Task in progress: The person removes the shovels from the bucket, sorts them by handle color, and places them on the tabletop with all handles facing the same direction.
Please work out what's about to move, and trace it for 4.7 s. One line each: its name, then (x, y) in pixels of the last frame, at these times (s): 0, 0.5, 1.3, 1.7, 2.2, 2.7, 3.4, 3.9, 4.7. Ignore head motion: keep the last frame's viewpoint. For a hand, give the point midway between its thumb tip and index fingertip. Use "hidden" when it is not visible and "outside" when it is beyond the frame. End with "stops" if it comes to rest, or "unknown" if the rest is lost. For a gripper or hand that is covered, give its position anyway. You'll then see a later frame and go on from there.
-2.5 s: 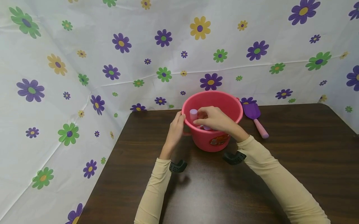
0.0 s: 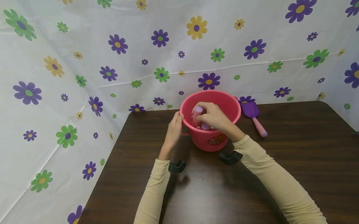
purple toy shovel with pink handle: (196, 116) (196, 117) (197, 112) (201, 113) (208, 109) (214, 107) (219, 109) (224, 107) (234, 101)
right hand: (194, 118) (196, 113) (197, 105) (200, 107) (205, 110) (211, 111) (220, 114) (225, 113) (238, 110)

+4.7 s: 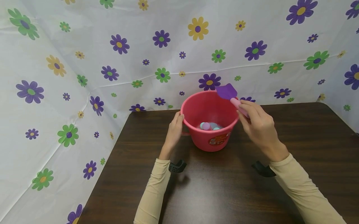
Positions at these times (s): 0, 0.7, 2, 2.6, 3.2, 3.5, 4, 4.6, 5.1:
purple toy shovel with pink handle: (234, 101) (245, 96) (254, 95) (261, 93) (270, 91) (272, 92) (277, 93) (280, 95) (281, 97)
right hand: (239, 110) (252, 103) (262, 100) (270, 97) (279, 95) (281, 94) (286, 95) (288, 96) (288, 99)

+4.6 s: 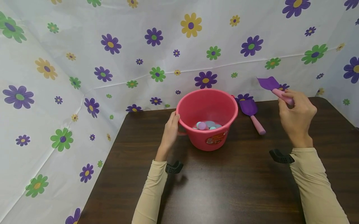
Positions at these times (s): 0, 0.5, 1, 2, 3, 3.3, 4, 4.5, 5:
purple toy shovel with pink handle: (277, 92) (278, 94) (278, 97) (280, 103) (278, 110) (277, 111) (278, 114) stops
right hand: (285, 93) (285, 95) (286, 98) (286, 103) (284, 110) (284, 111) (285, 114) (283, 117) (281, 118)

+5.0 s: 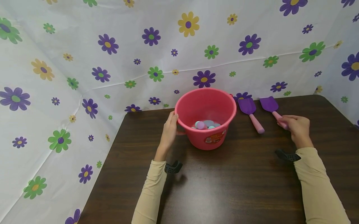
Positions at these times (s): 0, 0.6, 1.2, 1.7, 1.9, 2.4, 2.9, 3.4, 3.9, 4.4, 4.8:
right hand: (279, 116) (283, 117) (282, 117) (283, 117) (286, 115) (291, 109) (288, 101) (285, 94) (280, 92) (259, 92) (241, 96)

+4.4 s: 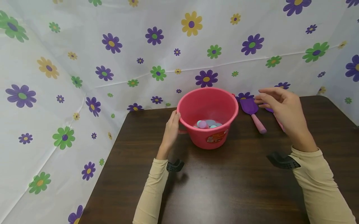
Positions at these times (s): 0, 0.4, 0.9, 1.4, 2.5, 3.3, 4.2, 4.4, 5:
right hand: (261, 92) (243, 96) (223, 102) (211, 109) (201, 121) (197, 126) (195, 131) stops

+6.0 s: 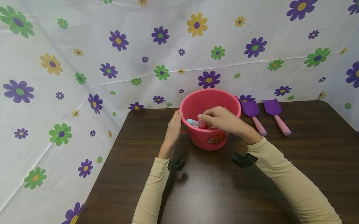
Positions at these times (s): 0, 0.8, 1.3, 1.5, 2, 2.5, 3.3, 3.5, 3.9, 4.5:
purple toy shovel with pink handle: (202, 126) (203, 125) (204, 125) (205, 125) (209, 125) (211, 125) (216, 123) (217, 122) (219, 120) (221, 116)
right hand: (200, 123) (204, 118) (205, 116) (207, 115) (211, 112) (216, 111) (225, 105) (227, 102) (231, 98) (237, 93)

